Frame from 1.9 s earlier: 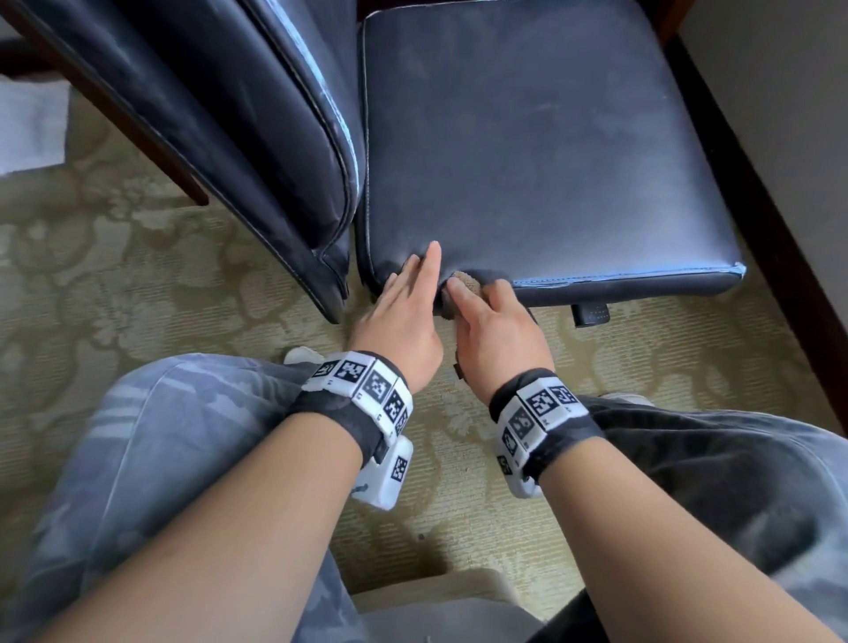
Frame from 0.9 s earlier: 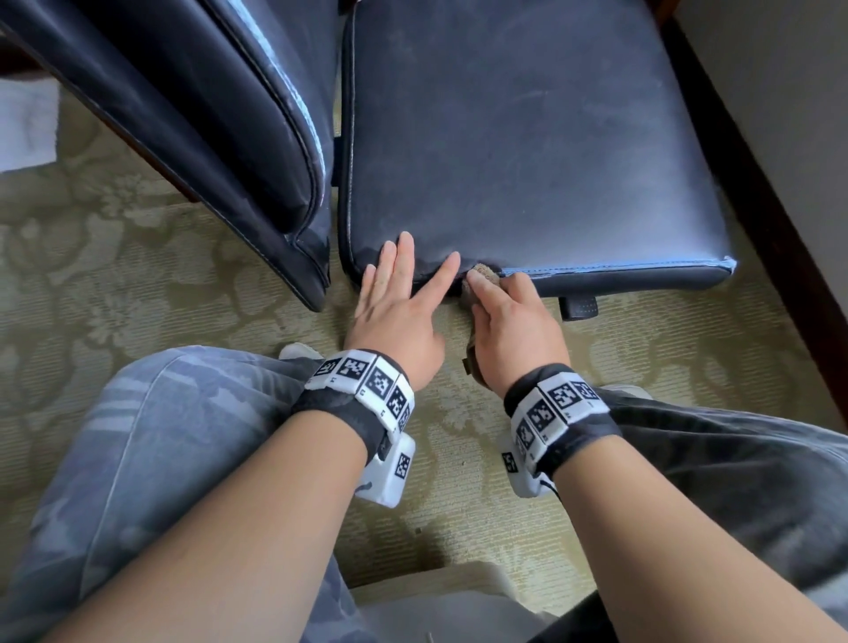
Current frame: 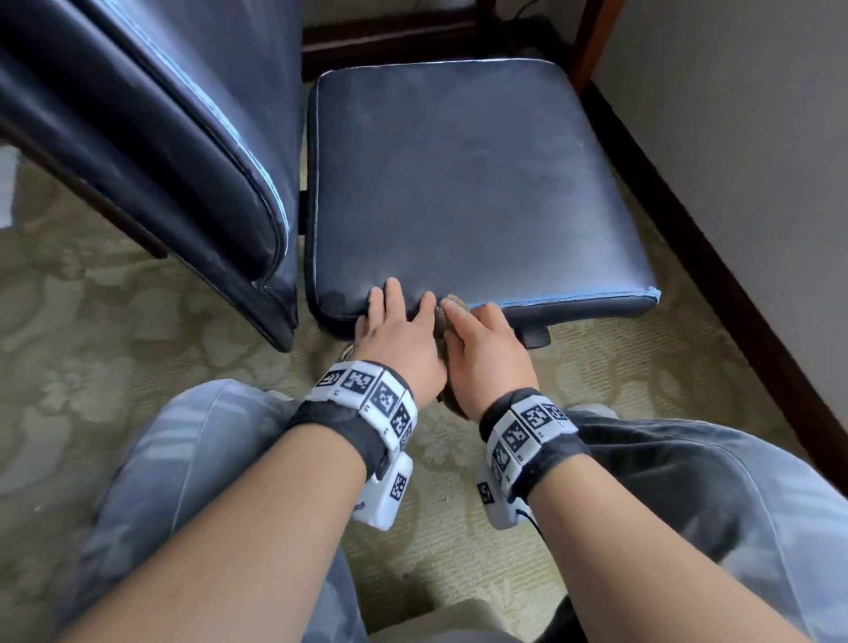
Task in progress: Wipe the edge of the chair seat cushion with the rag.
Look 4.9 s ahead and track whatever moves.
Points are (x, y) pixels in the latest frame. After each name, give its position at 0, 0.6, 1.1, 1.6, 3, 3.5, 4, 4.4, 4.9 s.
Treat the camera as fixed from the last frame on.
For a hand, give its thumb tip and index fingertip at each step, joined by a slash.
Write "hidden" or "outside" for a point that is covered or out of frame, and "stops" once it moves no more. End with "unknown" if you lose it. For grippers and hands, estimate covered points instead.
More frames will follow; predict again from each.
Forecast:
brown rag: (444, 329) (440, 343) (479, 357) (488, 371) (512, 316) (522, 325) (554, 326) (540, 311) (524, 312)
black leather swivel chair: (453, 188) (453, 188) (453, 188) (450, 187) (453, 187) (466, 194) (483, 184) (467, 188) (458, 187)
left hand: (428, 352)/(426, 288) (417, 362)/(421, 290) (426, 370)/(420, 292) (422, 384)/(421, 292) (464, 357)/(461, 277) (466, 338)/(460, 278) (494, 326)/(487, 289) (481, 327)/(483, 286) (476, 332)/(495, 272)
right hand: (452, 329)/(441, 303) (450, 334)/(437, 309) (488, 336)/(480, 310) (494, 337)/(487, 310) (520, 320)/(518, 291) (526, 335)/(519, 304) (559, 344)/(552, 315) (545, 323)/(542, 290) (527, 319)/(521, 295)

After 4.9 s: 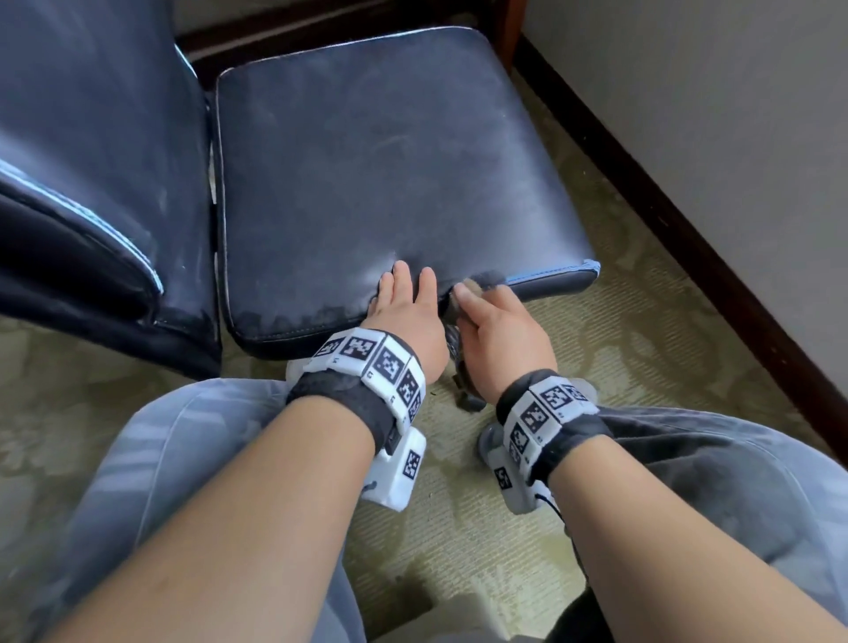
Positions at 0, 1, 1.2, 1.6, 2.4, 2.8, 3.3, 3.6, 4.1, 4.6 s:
brown rag: (457, 305) (519, 339) (511, 345) (440, 299) (422, 310) (471, 307) (541, 317) (538, 340) (533, 340) (510, 295)
left hand: (407, 335)/(423, 267) (424, 341)/(423, 266) (432, 341)/(422, 264) (379, 303)/(395, 259) (374, 350)/(374, 275) (394, 344)/(362, 277) (507, 335)/(501, 258) (485, 326)/(493, 255) (478, 327)/(492, 257) (475, 327)/(489, 258)
right hand: (460, 313)/(452, 288) (533, 291)/(528, 270) (519, 297)/(510, 273) (441, 308)/(432, 291) (428, 319)/(416, 297) (474, 320)/(463, 295) (550, 324)/(543, 294) (551, 301)/(543, 275) (548, 300)/(536, 288) (509, 314)/(500, 301)

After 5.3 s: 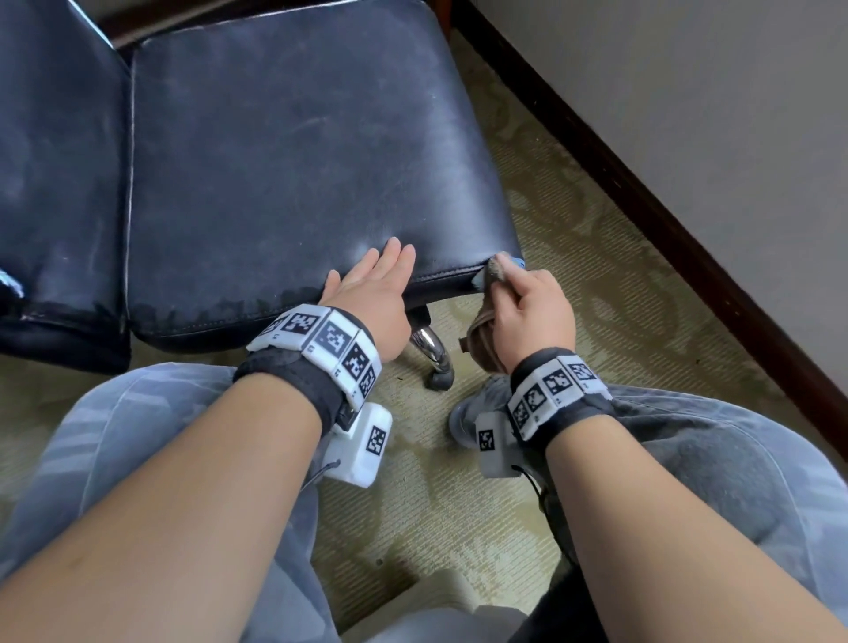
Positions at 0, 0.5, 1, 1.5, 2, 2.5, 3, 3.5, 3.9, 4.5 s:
brown rag: (485, 326) (545, 352) (494, 332) (532, 316) (497, 316) (470, 283) (483, 306) (539, 358) (468, 328) (412, 325)
black leather swivel chair: (298, 166) (307, 168) (310, 169) (312, 165) (316, 162) (315, 163) (319, 165) (316, 183) (309, 185) (304, 184)
left hand: (378, 315)/(406, 242) (443, 299)/(477, 235) (407, 315)/(455, 251) (452, 302)/(465, 218) (448, 309)/(461, 224) (443, 313)/(460, 229) (442, 321)/(461, 236) (427, 346)/(450, 263) (426, 348)/(447, 267) (373, 326)/(410, 254)
right hand: (501, 281)/(492, 256) (568, 306)/(580, 291) (501, 283)/(516, 268) (528, 300)/(543, 266) (508, 277)/(503, 253) (479, 289)/(472, 266) (492, 285)/(488, 261) (567, 305)/(559, 294) (469, 328)/(463, 300) (413, 337)/(402, 309)

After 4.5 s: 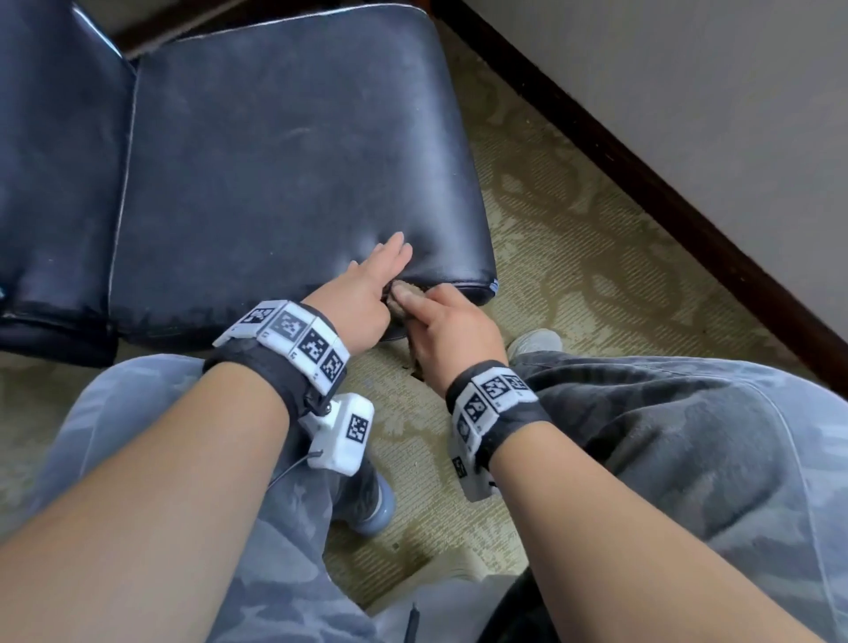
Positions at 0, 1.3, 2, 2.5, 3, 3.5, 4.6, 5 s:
brown rag: (400, 305) (487, 303) (491, 327) (495, 340) (522, 332) (528, 302) (413, 292) (336, 285)
black leather swivel chair: (285, 175) (333, 155) (348, 153) (345, 157) (337, 154) (330, 151) (218, 174) (172, 184)
left hand: (362, 308)/(395, 237) (468, 308)/(478, 222) (469, 313)/(480, 225) (458, 314)/(480, 226) (430, 297)/(478, 226) (430, 290)/(478, 224) (236, 322)/(252, 277) (150, 344)/(147, 322)
right hand: (401, 316)/(390, 290) (489, 288)/(491, 258) (498, 290)/(504, 266) (508, 295)/(491, 298) (524, 289)/(510, 297) (534, 261)/(521, 263) (392, 241)/(396, 248) (306, 232)/(305, 232)

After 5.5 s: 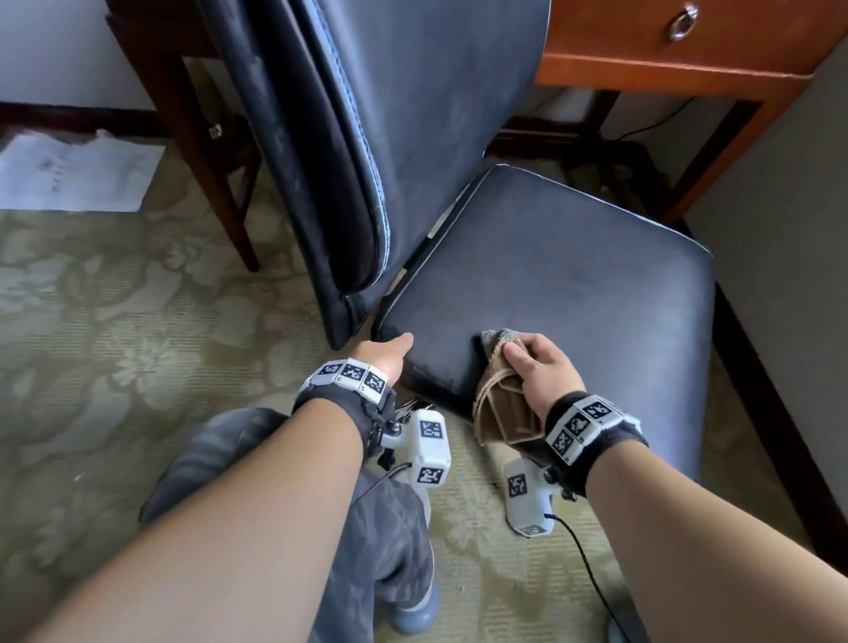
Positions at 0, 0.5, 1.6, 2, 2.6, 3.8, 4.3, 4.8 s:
brown rag: (502, 395) (520, 418) (487, 486) (438, 413) (415, 397) (469, 417) (448, 380) (446, 307)
black leather swivel chair: (517, 292) (514, 296) (495, 335) (500, 314) (507, 309) stops
left hand: (418, 329)/(391, 355) (435, 365)/(384, 388) (388, 417)/(339, 374) (411, 424)/(357, 385) (399, 420)/(356, 403) (344, 428)/(337, 413) (385, 413)/(390, 369) (428, 386)/(418, 336)
right hand: (501, 344)/(499, 342) (518, 371)/(515, 373) (483, 429)/(480, 431) (418, 362)/(411, 355) (382, 352)/(370, 358) (454, 389)/(444, 350) (432, 338)/(420, 312) (439, 291)/(407, 275)

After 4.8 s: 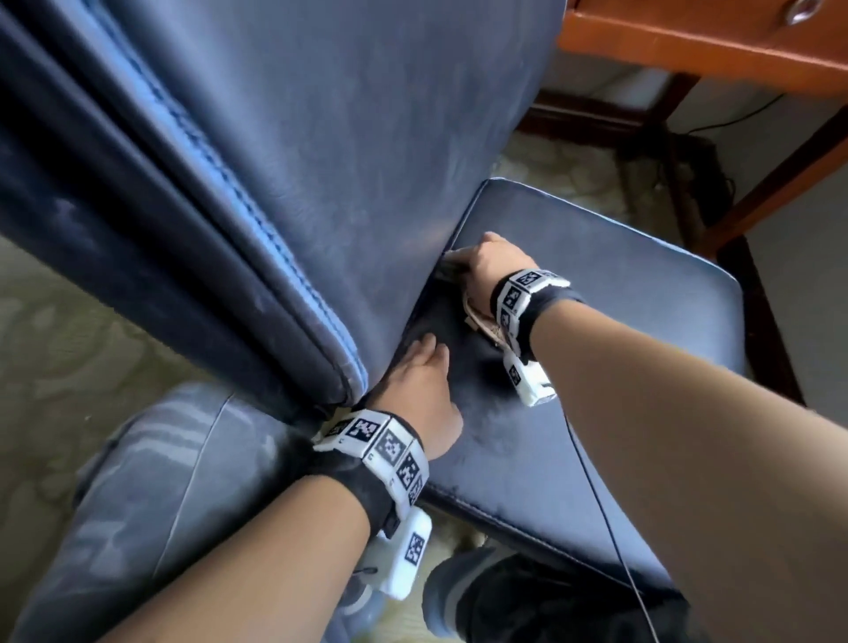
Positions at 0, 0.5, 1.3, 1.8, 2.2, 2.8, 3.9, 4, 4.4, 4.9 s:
brown rag: (474, 305) (476, 282) (500, 226) (492, 286) (494, 267) (467, 323) (405, 446) (397, 428) (425, 400) (395, 390)
left hand: (444, 392)/(440, 334) (475, 355)/(449, 299) (487, 350)/(451, 296) (486, 352)/(451, 299) (487, 353)/(452, 300) (475, 367)/(450, 305) (379, 466)/(361, 415) (376, 454)/(357, 392) (349, 453)/(339, 392) (349, 420)/(345, 377)
right hand: (469, 287)/(436, 264) (467, 258)/(444, 248) (505, 202)/(485, 199) (477, 252)/(458, 253) (484, 230)/(470, 223) (450, 292)/(438, 294) (361, 409)/(351, 402) (362, 392)/(353, 388) (407, 351)/(389, 343) (383, 341)/(378, 334)

